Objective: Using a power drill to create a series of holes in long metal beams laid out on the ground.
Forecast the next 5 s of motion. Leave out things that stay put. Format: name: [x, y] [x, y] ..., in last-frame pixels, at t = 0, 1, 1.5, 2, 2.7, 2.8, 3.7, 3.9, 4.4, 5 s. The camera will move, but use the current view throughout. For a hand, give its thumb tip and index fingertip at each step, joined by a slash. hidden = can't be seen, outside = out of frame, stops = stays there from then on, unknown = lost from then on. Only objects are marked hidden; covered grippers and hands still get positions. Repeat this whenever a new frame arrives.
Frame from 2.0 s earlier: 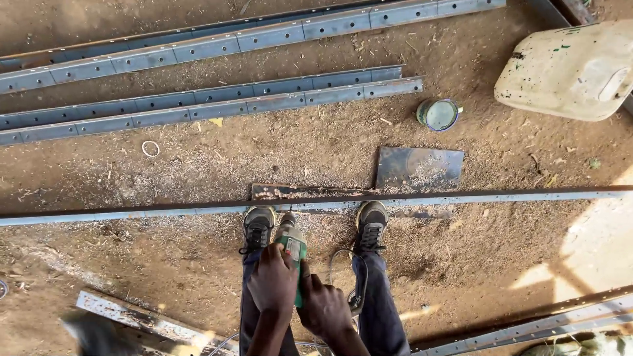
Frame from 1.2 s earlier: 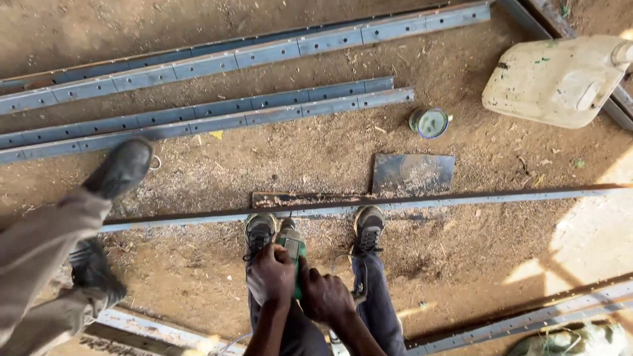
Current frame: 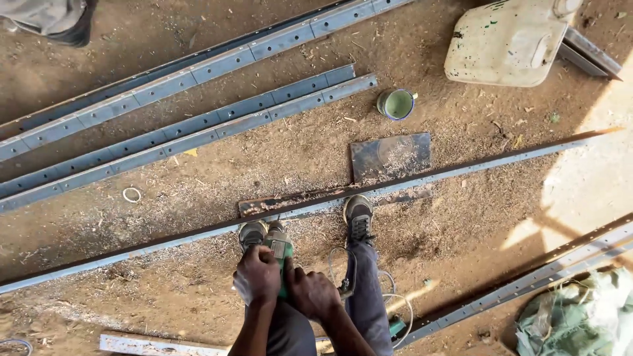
right hand: [281, 292]/[287, 255] [280, 288]/[286, 253] [278, 289]/[285, 253] [283, 290]/[287, 253] [289, 286]/[285, 251] [285, 288]/[285, 252] [281, 289]/[282, 257] [286, 287]/[284, 256] [292, 287]/[285, 254] [293, 288]/[286, 255]

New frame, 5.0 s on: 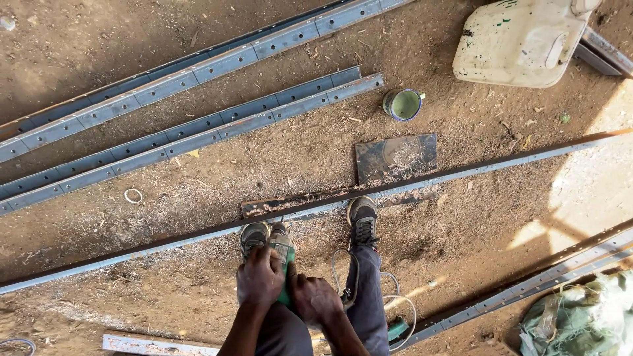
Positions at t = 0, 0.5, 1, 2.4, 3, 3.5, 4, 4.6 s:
right hand: [297, 294]/[289, 261] [292, 297]/[287, 262] [291, 295]/[287, 262] [293, 297]/[285, 265] [280, 299]/[280, 265] [285, 298]/[285, 263] [287, 295]/[284, 263] [294, 293]/[285, 263]

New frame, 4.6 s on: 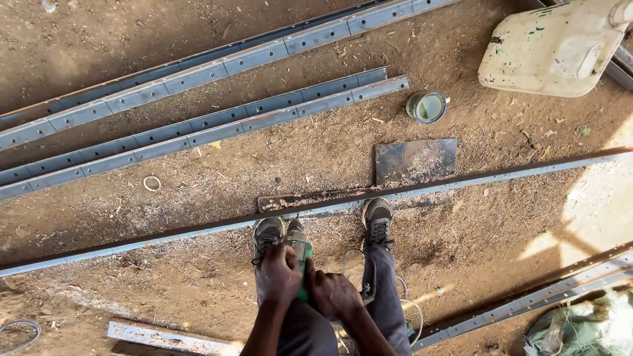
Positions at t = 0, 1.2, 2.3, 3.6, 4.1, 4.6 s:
green power drill: [299, 249] [300, 250] [299, 247] [290, 260] [319, 297] [346, 319]
left hand: [290, 255]/[292, 256] [288, 255]/[292, 257] [298, 245]/[287, 253] [297, 242]/[286, 244] [310, 286]/[304, 286] [325, 292]/[341, 299]
right hand: [315, 287]/[307, 258] [309, 287]/[307, 258] [317, 287]/[322, 288] [314, 278]/[316, 274] [331, 351]/[335, 300] outside/[365, 323]

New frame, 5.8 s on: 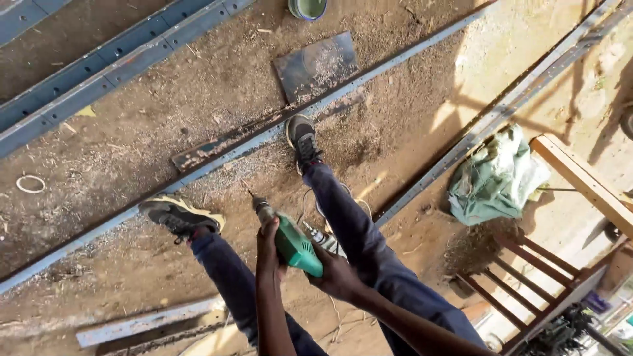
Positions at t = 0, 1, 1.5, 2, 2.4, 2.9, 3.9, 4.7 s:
green power drill: [290, 240] [294, 243] [289, 242] [289, 242] [277, 269] [203, 289] [242, 259] [244, 248]
long steel angle beam: [242, 146] [242, 146] [242, 146] [242, 146] [242, 146] [242, 146] [245, 136] [268, 145]
left hand: [277, 219]/[279, 217] [285, 218]/[284, 221] [275, 221]/[278, 219] [274, 224]/[279, 221] [253, 253]/[251, 246] [177, 273]/[181, 266] [225, 248]/[214, 240] [247, 253]/[234, 244]
right hand: [313, 276]/[307, 233] [312, 274]/[313, 248] [309, 272]/[306, 249] [310, 270]/[308, 245] [310, 254]/[302, 247] [271, 176]/[275, 169] [303, 100]/[309, 102] [365, 93]/[360, 92]

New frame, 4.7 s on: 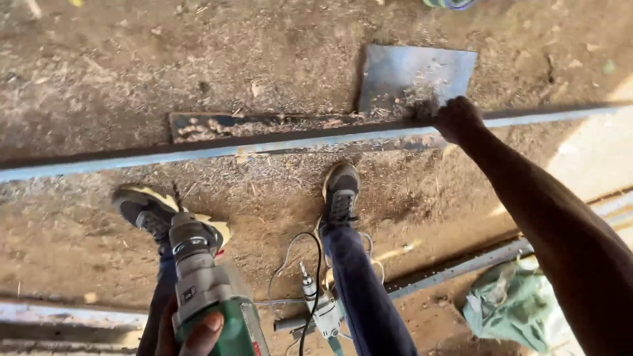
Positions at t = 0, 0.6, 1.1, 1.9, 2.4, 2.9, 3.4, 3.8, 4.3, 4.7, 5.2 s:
green power drill: [216, 302] [232, 311] [253, 283] [206, 240] [189, 249] [169, 236] [174, 233] [167, 240] [159, 242] [150, 233] [158, 225]
long steel angle beam: [297, 141] [293, 125] stops
left hand: [218, 319]/[201, 285] [217, 273]/[210, 261] [235, 249]/[241, 241] [181, 204]/[198, 201] [158, 238]/[178, 221] [146, 239]/[139, 232] [130, 249]/[145, 230] [120, 258]/[135, 238] [135, 261]/[129, 243] [136, 244]/[145, 239] [141, 230]/[144, 203]
right hand: [452, 128]/[445, 124] outside/[273, 297] [264, 334]/[280, 285] [230, 288]/[243, 240] [214, 287]/[224, 251] [221, 296]/[205, 246] [213, 295]/[209, 245] [207, 300]/[201, 247] [197, 304]/[193, 247] [172, 299]/[180, 247] [170, 303]/[185, 243]

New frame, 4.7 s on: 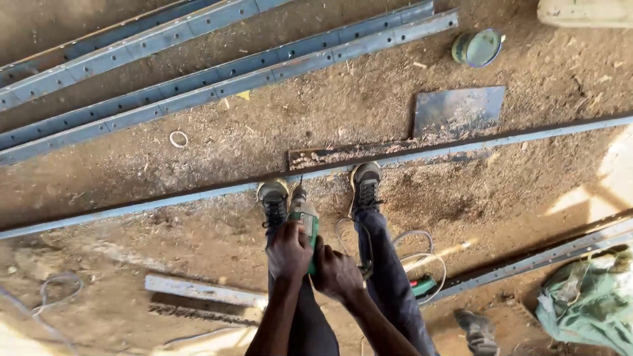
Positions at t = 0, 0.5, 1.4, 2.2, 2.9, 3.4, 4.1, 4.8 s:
green power drill: [305, 227] [305, 224] [316, 224] [321, 226] [316, 217] [315, 213] stops
left hand: [299, 233]/[303, 231] [299, 226]/[299, 211] [296, 231]/[306, 226] [313, 226]/[324, 224] [310, 221]/[316, 222] stops
right hand: [317, 264]/[319, 236] [313, 269]/[318, 235] [324, 258]/[333, 232] [322, 260]/[331, 232] [324, 263]/[328, 230] stops

